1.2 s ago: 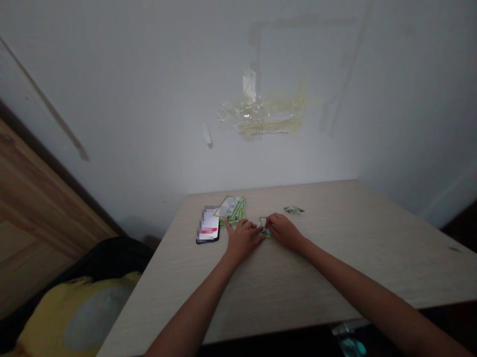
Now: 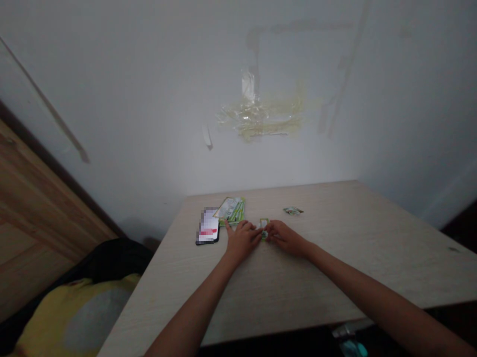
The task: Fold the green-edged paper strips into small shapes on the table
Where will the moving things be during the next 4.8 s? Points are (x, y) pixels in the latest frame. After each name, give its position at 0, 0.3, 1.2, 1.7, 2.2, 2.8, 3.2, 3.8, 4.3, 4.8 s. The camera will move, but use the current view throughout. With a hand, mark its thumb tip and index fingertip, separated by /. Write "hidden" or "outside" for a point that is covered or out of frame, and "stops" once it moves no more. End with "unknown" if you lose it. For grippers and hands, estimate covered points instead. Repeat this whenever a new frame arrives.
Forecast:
green-edged paper strip: (265, 229) (264, 229) (265, 229) (265, 229) (265, 227) (264, 229) (264, 231) (262, 230) (261, 226) (266, 219)
left hand: (261, 236)/(265, 230) (261, 236)/(264, 231) (262, 237)/(264, 230) (262, 236)/(264, 230) (262, 235)/(264, 230) (262, 236)/(261, 232) (258, 234)/(256, 226) (256, 231)/(258, 220) (252, 230)/(253, 228) (248, 229)/(251, 224)
right hand: (270, 238)/(266, 233) (270, 237)/(267, 234) (272, 227)/(270, 226) (267, 218)/(267, 218) (267, 220)/(264, 219) (266, 230)/(263, 217) (269, 227)/(266, 213) (267, 227)/(268, 225) (268, 223)/(270, 222) (273, 221)/(275, 222)

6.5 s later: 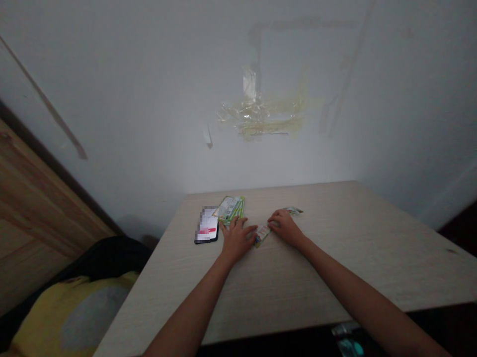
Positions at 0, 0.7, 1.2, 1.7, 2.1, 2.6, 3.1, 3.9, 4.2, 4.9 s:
green-edged paper strip: (262, 234) (260, 234) (261, 231) (261, 232) (261, 231) (261, 232) (260, 231) (257, 227) stops
right hand: (270, 224)/(268, 222) (269, 227)/(268, 224) (270, 226)/(268, 224) (270, 227)/(269, 223) (270, 227)/(269, 224) (270, 226)/(268, 226) (269, 230)/(265, 223) (265, 234)/(261, 230) stops

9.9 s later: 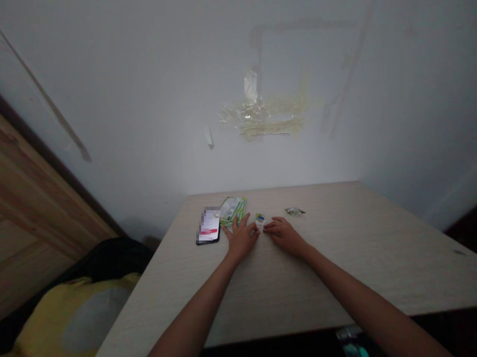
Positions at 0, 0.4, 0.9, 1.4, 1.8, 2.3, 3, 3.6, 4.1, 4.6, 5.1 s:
left hand: (258, 233)/(257, 231) (256, 234)/(257, 231) (265, 236)/(263, 230) (264, 237)/(263, 229) (259, 228)/(263, 229) (260, 232)/(263, 230) (263, 234)/(263, 233) (263, 237)/(269, 234) (261, 237)/(270, 233) (261, 234)/(267, 230) (261, 234)/(266, 228)
right hand: (272, 234)/(262, 232) (274, 231)/(266, 225) (274, 231)/(266, 225) (277, 231)/(267, 224) (273, 229)/(270, 225) (270, 230)/(270, 230) (269, 230)/(269, 228) (270, 230)/(270, 227) (270, 228)/(269, 226) (280, 231)/(271, 229) (277, 232)/(271, 231)

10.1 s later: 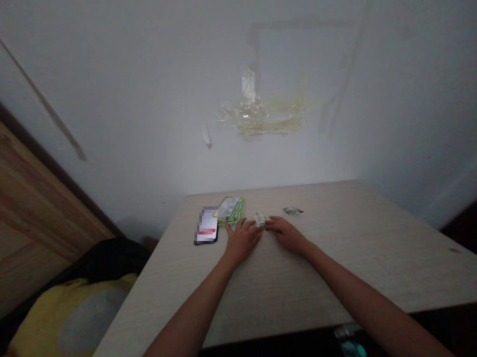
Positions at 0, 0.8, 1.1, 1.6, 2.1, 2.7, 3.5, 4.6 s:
green-edged paper strip: (260, 219) (262, 223) (261, 224) (261, 226) (261, 227) stops
left hand: (260, 235)/(263, 229) (256, 234)/(258, 230) (258, 235)/(257, 229) (255, 234)/(257, 228) (255, 235)/(256, 229) (255, 233)/(255, 235) (255, 232)/(256, 234) (253, 230)/(253, 232)
right hand: (278, 232)/(263, 229) (281, 229)/(268, 218) (280, 229)/(268, 220) (277, 228)/(267, 222) (276, 230)/(269, 225) (275, 230)/(268, 227) (270, 232)/(269, 228) (270, 226)/(271, 227)

